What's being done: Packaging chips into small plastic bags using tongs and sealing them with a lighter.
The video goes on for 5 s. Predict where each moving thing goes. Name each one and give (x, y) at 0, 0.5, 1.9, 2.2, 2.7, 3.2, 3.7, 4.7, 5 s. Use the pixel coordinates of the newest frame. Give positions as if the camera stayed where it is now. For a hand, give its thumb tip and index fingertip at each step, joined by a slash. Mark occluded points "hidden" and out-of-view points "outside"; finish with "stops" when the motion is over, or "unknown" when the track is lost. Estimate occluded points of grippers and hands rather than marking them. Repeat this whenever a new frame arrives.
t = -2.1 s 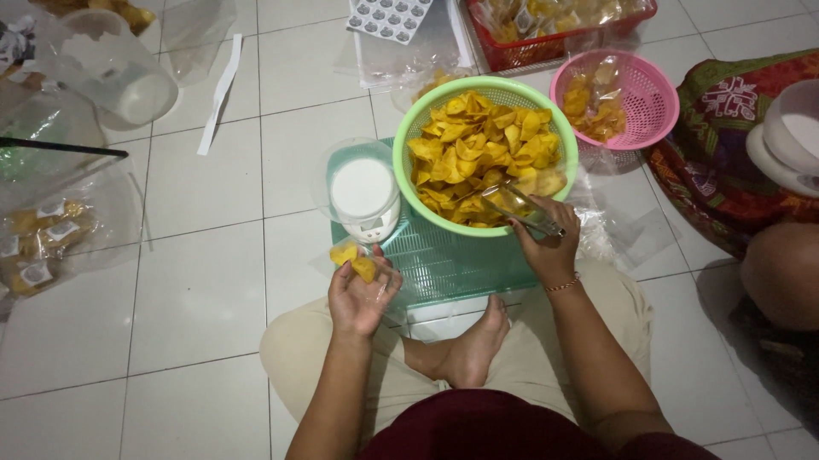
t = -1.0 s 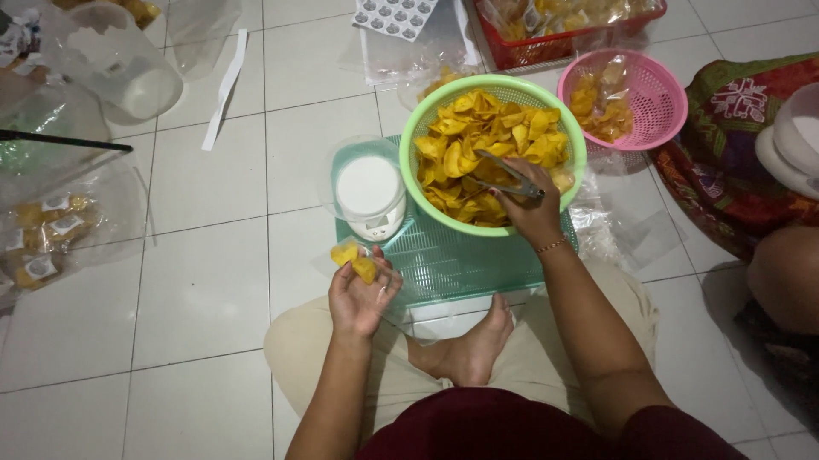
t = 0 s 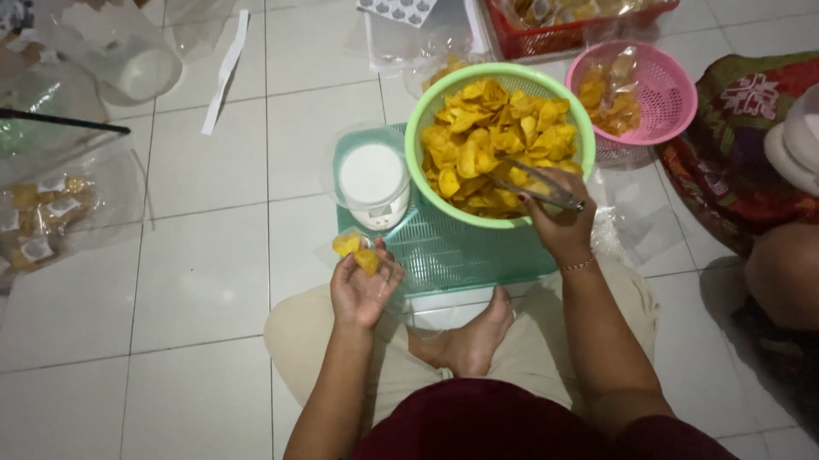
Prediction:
metal tongs: (540, 188) (566, 196) (622, 218) (627, 245) (589, 274) (524, 270) (510, 271) (484, 250) (487, 257)
small clear plastic bag with chips: (365, 259) (365, 260) (378, 188) (389, 173) (385, 173) (396, 181) (404, 189) (434, 208) (405, 212)
round yellow chip: hidden hidden (502, 188) (491, 198) (493, 185) (447, 199) (425, 206) (440, 220) (409, 212)
left hand: (350, 252)/(363, 240) (349, 253)/(363, 241) (349, 178)/(354, 158) (358, 163)/(354, 142) (356, 170)/(347, 149) (383, 180)/(381, 160) (386, 178)/(404, 162) (432, 198)/(450, 193) (394, 195)/(401, 183)
right hand: (517, 193)/(539, 174) (535, 195)/(557, 179) (620, 234)/(627, 203) (606, 257)/(629, 226) (551, 258)/(581, 253) (496, 276)/(512, 255) (494, 272)/(503, 255) (468, 250)/(477, 235) (470, 264)/(477, 239)

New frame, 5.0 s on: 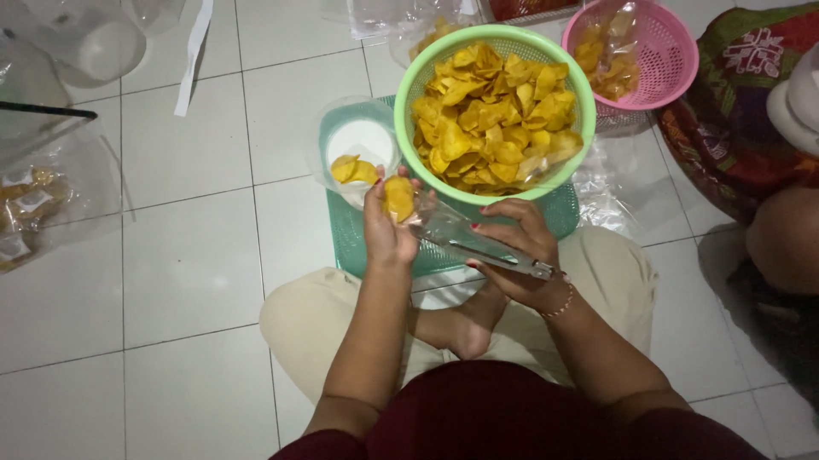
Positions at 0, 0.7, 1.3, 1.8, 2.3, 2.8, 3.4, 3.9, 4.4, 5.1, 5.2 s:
metal tongs: (484, 249) (482, 257) (491, 250) (532, 256) (576, 150) (473, 122) (614, 134) (623, 160) (578, 170) (609, 154) (618, 163)
small clear plastic bag with chips: (394, 198) (380, 198) (393, 208) (361, 226) (348, 250) (362, 247) (366, 217) (382, 177) (374, 206) (365, 192) (358, 182)
round yellow chip: (399, 198) (377, 192) (394, 208) (361, 228) (348, 253) (363, 250) (363, 219) (376, 180) (367, 210) (360, 193) (353, 186)
long yellow chip: hidden hidden hidden hidden hidden hidden (495, 109) (511, 115) (491, 136) (498, 128) (500, 131)
left hand: (382, 180)/(389, 167) (369, 185)/(383, 174) (379, 200)/(393, 190) (328, 207)/(340, 194) (319, 237)/(330, 219) (335, 232)/(345, 216) (329, 201)/(347, 184) (339, 159)/(365, 142) (335, 186)/(352, 180) (320, 181)/(325, 165) (310, 178)/(315, 160)
right hand: (465, 257)/(472, 230) (464, 270)/(473, 242) (474, 254)/(479, 240) (500, 274)/(505, 248) (553, 162)/(577, 138) (477, 138)/(464, 110) (622, 148)/(625, 124) (618, 165)/(632, 148) (561, 174)/(583, 159) (593, 157)/(608, 143) (614, 168)/(626, 153)

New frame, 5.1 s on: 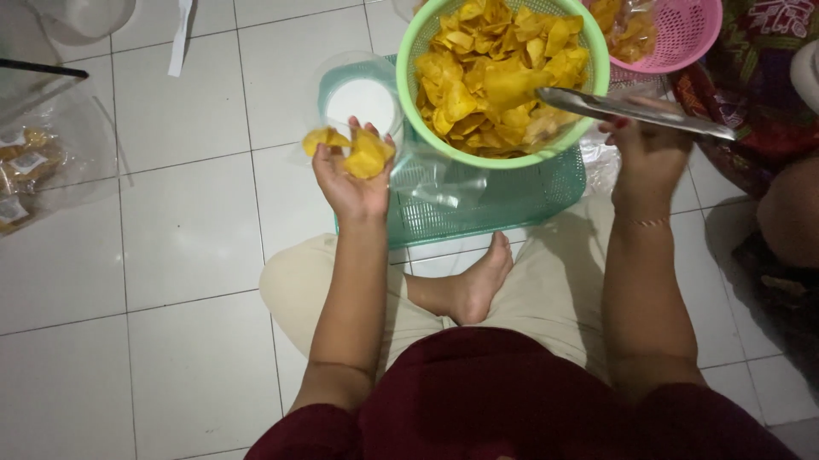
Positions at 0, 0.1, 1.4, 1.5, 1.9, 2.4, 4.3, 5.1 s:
metal tongs: (633, 114) (644, 124) (538, 185) (521, 185) (502, 189) (551, 223) hidden hidden
small clear plastic bag with chips: (371, 157) (364, 147) (406, 138) (406, 138) (392, 148) (372, 153) (314, 223) (309, 232)
long yellow chip: (514, 87) (516, 90) (429, 141) (416, 140) (369, 138) (346, 142) (300, 208) (288, 208)
left hand: (324, 145)/(330, 127) (313, 141)/(319, 123) (369, 130)/(405, 95) (383, 129)/(407, 98) (372, 134)/(387, 111) (345, 139)/(347, 124) (286, 204)/(310, 189) (278, 208)/(304, 188)
right hand: (616, 117)/(633, 102) (639, 128)/(652, 113) (550, 193)/(544, 178) (533, 195)/(528, 182) (513, 195)/(508, 181) (518, 237)/(548, 205) unknown

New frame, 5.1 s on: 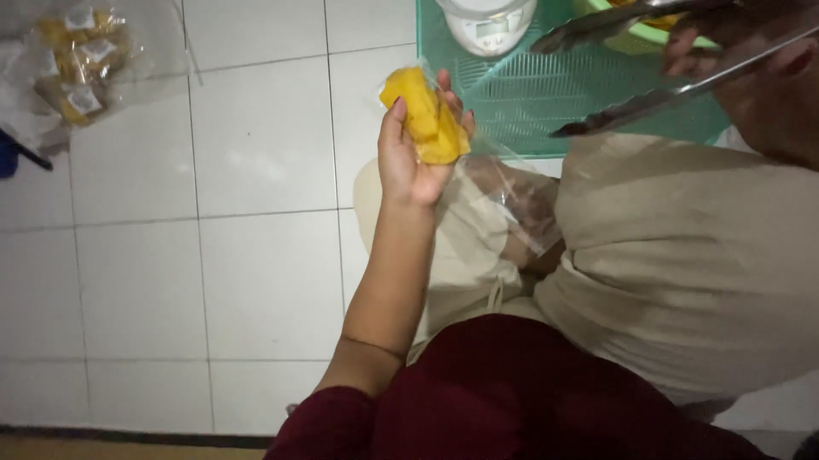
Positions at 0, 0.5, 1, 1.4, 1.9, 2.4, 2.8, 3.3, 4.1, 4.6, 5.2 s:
small clear plastic bag with chips: (438, 134) (548, 155) (627, 123) (584, 72) outside outside outside outside outside outside outside
long yellow chip: (415, 102) (527, 112) (607, 75) (562, 27) outside outside outside outside outside outside outside
left hand: (404, 101)/(434, 75) (513, 110)/(557, 80) (594, 70)/(630, 46) (546, 19)/outside outside outside outside outside outside outside outside

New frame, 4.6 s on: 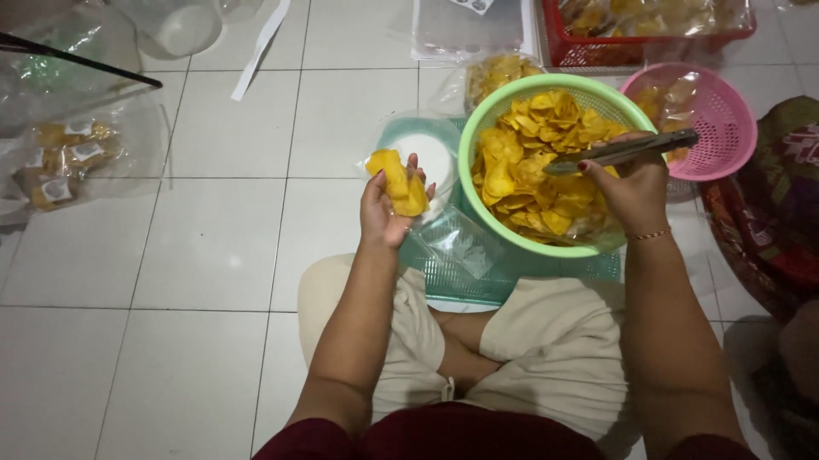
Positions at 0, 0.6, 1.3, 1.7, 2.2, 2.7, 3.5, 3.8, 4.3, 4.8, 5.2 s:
metal tongs: (622, 152) (626, 151) (617, 151) (593, 161) (604, 157) (585, 163) (592, 163) (595, 161) (596, 161) (588, 162) (584, 164)
right hand: (586, 169)/(618, 142) (580, 165)/(615, 133) (576, 167)/(618, 125) (561, 179)/(601, 133) (569, 172)/(606, 136) (555, 179)/(577, 160) (559, 175)/(591, 141) (563, 176)/(594, 139) (563, 175)/(597, 138) (554, 179)/(595, 133) (546, 180)/(578, 156)

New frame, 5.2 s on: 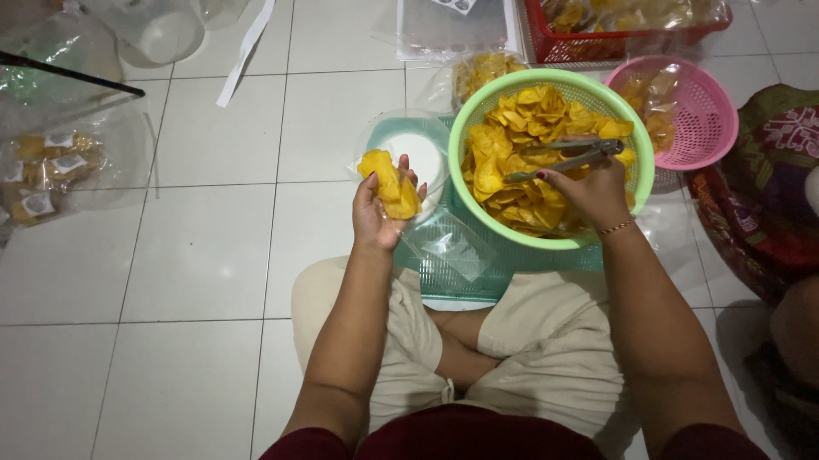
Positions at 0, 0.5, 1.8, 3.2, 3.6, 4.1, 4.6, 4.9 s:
metal tongs: (569, 157) (581, 153) (574, 160) (610, 138) (543, 127) (552, 142) (581, 142) (563, 170)
small clear plastic bag with chips: (402, 198) (402, 200) (401, 198) (396, 183) (380, 145) (375, 156) (376, 159) (363, 156)
long yellow chip: (383, 175) (385, 176) (384, 177) (379, 167) (360, 125) (353, 141) (352, 145) (335, 143)
left hand: (373, 175)/(389, 160) (374, 174)/(391, 160) (375, 175)/(388, 161) (371, 171)/(380, 148) (349, 127)/(362, 108) (341, 142)/(355, 125) (341, 148)/(351, 133) (325, 147)/(336, 130)
right hand: (533, 174)/(563, 149) (551, 166)/(569, 153) (543, 175)/(566, 149) (568, 141)/(597, 127) (519, 146)/(530, 115) (527, 161)/(540, 135) (546, 151)/(568, 128) (533, 188)/(543, 154)

